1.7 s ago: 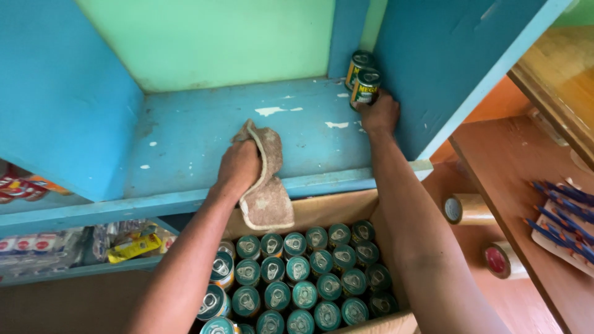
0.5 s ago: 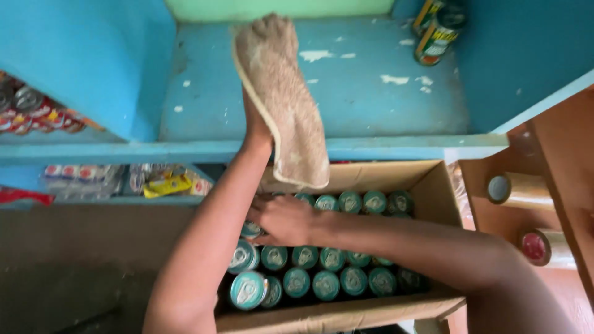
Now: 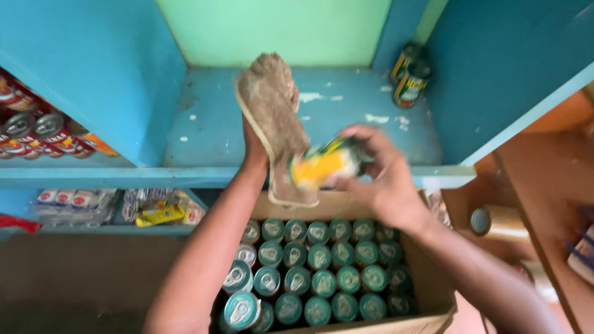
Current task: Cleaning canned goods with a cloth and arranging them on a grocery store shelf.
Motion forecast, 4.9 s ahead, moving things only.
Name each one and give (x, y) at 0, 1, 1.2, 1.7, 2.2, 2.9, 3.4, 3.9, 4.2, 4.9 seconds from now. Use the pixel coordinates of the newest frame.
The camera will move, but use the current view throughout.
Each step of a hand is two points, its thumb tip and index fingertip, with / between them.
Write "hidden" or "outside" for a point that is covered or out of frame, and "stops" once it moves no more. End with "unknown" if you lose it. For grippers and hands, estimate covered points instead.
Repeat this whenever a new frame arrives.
brown star-patterned cloth: (277, 125) (311, 186) (309, 180) (320, 148) (331, 146) (337, 155) (339, 155) stops
green and yellow sardine can: (327, 164) (331, 139) (333, 141) (353, 121) (364, 113) (367, 107) (367, 110) (366, 113) stops
left hand: (283, 87)/(276, 61) (324, 109)/(339, 117) (320, 103)/(334, 109) (340, 129)/(335, 120) (342, 134)/(337, 105) (343, 149)/(346, 139) (343, 151)/(346, 133) (347, 146)/(348, 130) (349, 147)/(346, 134) (348, 143)/(341, 139)
right hand: (327, 189)/(340, 133) (314, 163)/(329, 115) (314, 168)/(330, 116) (330, 132)/(348, 103) (343, 121)/(359, 95) (357, 116)/(368, 84) (367, 120)/(367, 86) (348, 118)/(363, 93) (351, 117)/(366, 93) (349, 119)/(361, 96)

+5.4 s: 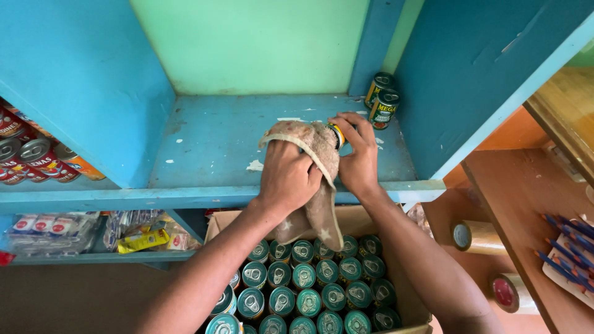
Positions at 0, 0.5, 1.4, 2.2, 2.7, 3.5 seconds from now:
brown star-patterned cloth: (314, 176) (314, 179) (313, 186) (319, 182) (315, 192) (312, 175)
green and yellow sardine can: (335, 135) (339, 134) (335, 138) (336, 151) (331, 142) (333, 141)
left hand: (321, 163)/(315, 163) (318, 160)/(314, 151) (317, 170)/(312, 160) (317, 167)/(311, 157) (316, 169)/(313, 160) (317, 154)/(315, 131)
right hand: (321, 140)/(330, 118) (323, 143)/(338, 113) (322, 147)/(331, 121) (321, 166)/(323, 134) (322, 153)/(328, 127) (315, 156)/(326, 122)

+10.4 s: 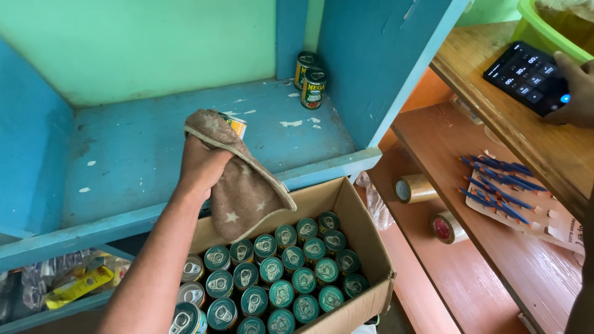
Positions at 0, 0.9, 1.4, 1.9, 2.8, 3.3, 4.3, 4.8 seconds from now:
brown star-patterned cloth: (239, 178) (240, 178) (241, 178) (242, 177) (233, 161) (220, 179) (246, 174) (248, 174)
green and yellow sardine can: (232, 126) (234, 126) (236, 126) (233, 122) (245, 115) (244, 119) (244, 117) (240, 114)
black smartphone: (531, 79) hidden hidden hidden hidden hidden (577, 80) (577, 80)
left hand: (236, 150)/(228, 132) (241, 149)/(231, 134) (240, 150)/(232, 135) (238, 146)/(228, 131) (237, 137)/(213, 117) (203, 127)/(186, 119) (223, 144)/(220, 134) (228, 132)/(224, 120)

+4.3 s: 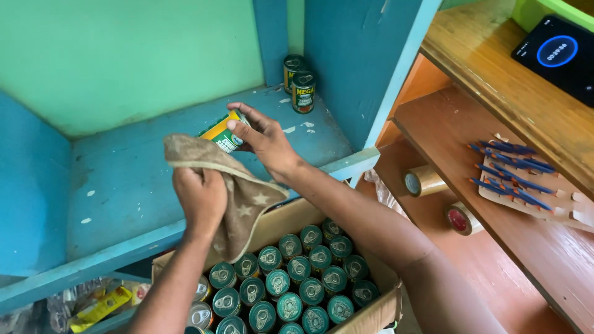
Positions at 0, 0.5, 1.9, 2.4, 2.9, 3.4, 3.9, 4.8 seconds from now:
brown star-patterned cloth: (232, 190) (232, 190) (211, 200) (228, 206) stops
green and yellow sardine can: (226, 133) (219, 130) (220, 156) (242, 129) (252, 113) stops
left hand: (205, 163)/(202, 152) (205, 152)/(203, 139) (210, 159)/(209, 157) (196, 172)/(203, 181) (194, 176)/(203, 178) (201, 176)/(204, 177) (197, 174)/(204, 176) (200, 178)/(203, 178)
right hand: (228, 125)/(230, 107) (227, 127)/(231, 104) (207, 180)/(202, 140) (235, 144)/(239, 106) (248, 127)/(249, 91) (291, 99)/(311, 71) (292, 103)/(308, 88) (252, 120)/(261, 86)

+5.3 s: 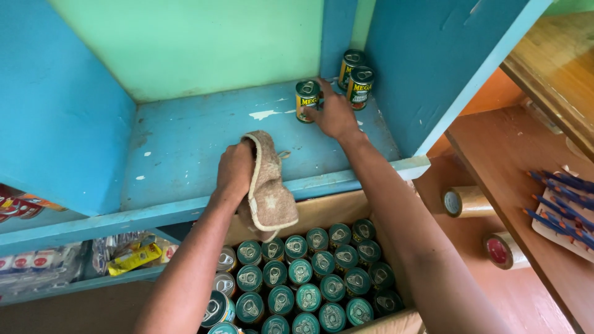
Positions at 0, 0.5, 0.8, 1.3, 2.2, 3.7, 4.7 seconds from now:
green and yellow sardine can: (307, 101) (310, 106) (339, 115) (323, 89) (324, 78) (318, 78) (310, 73)
right hand: (302, 111)/(317, 80) (312, 113)/(307, 83) (340, 126)/(333, 95) (332, 91)/(323, 71) (330, 81)/(328, 57) (327, 82)/(317, 58) (316, 71)/(308, 47)

